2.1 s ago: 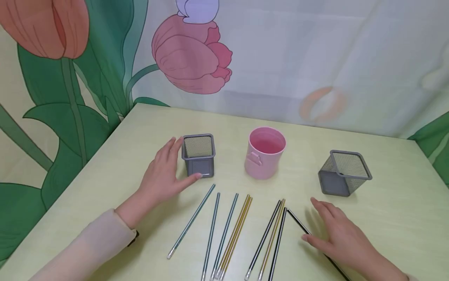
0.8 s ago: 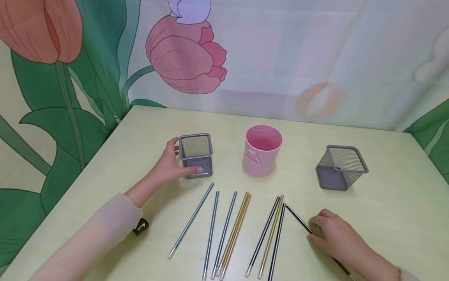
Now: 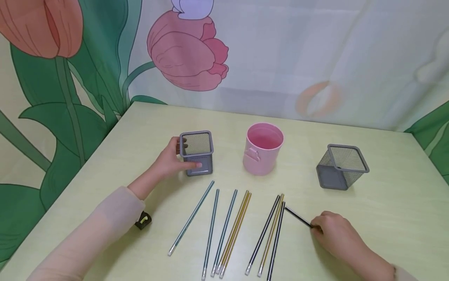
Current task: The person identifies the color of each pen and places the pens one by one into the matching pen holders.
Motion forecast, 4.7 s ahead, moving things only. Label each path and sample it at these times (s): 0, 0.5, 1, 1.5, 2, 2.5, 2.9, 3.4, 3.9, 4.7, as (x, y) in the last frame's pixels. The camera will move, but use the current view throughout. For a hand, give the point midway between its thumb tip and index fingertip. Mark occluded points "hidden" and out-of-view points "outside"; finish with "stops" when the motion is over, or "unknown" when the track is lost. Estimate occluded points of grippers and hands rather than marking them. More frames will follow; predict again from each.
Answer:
black pencil: (320, 233) (319, 231) (319, 230) (318, 224) (318, 219) (317, 216) (318, 214) (314, 207) (310, 198) (298, 185)
right hand: (298, 220) (298, 219) (298, 219) (298, 214) (300, 211) (298, 207) (298, 202) (298, 197) (295, 190) (285, 181)

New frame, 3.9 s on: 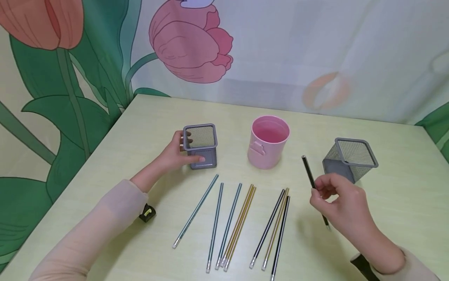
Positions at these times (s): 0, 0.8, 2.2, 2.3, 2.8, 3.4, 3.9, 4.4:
black pencil: (316, 194) (304, 181) (277, 160) (276, 159) (270, 147) (257, 139) (243, 135) (232, 132)
right hand: (301, 185) (291, 176) (267, 159) (266, 158) (260, 146) (248, 139) (235, 136) (224, 132)

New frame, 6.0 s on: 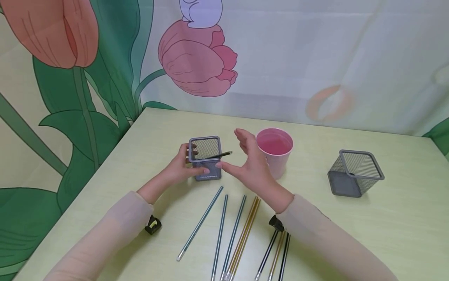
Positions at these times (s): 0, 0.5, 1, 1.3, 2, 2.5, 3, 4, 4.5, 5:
right hand: (222, 146) (224, 150) (229, 155) (235, 159) (249, 165) (258, 170) (267, 178) (283, 204) (282, 211) (284, 215)

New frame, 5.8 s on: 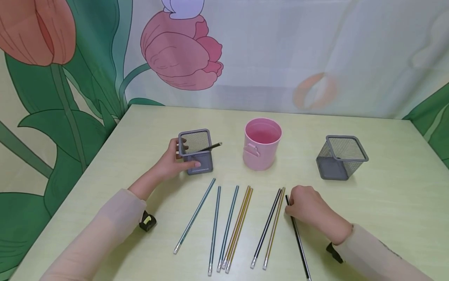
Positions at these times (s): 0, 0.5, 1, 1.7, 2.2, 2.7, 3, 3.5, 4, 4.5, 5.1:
black pencil: (297, 237) (302, 237) (307, 238) (312, 233) (310, 228) (307, 223) (304, 219) (295, 207) (287, 193) (277, 170) (271, 147)
right hand: (280, 202) (281, 202) (279, 201) (280, 200) (282, 192) (279, 189) (278, 186) (275, 178) (271, 170) (269, 156) (266, 139)

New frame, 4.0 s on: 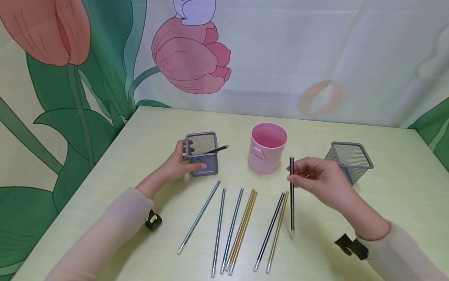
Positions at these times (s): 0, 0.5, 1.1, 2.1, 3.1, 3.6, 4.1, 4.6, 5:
black pencil: (293, 196) (283, 174) (279, 150) (245, 127) (217, 135) (215, 142) (214, 150) stops
right hand: (277, 173) (276, 159) (274, 143) (247, 122) (217, 126) (213, 132) (219, 134) (235, 146) (243, 150)

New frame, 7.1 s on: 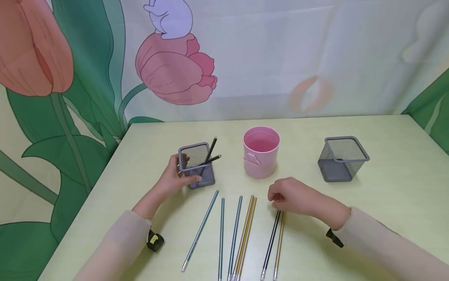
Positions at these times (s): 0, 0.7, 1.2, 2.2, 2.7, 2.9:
yellow pencil: (280, 239) (280, 239) (280, 239) (280, 239) (282, 236) (289, 237)
right hand: (262, 197) (267, 206) (266, 204) (257, 204) stops

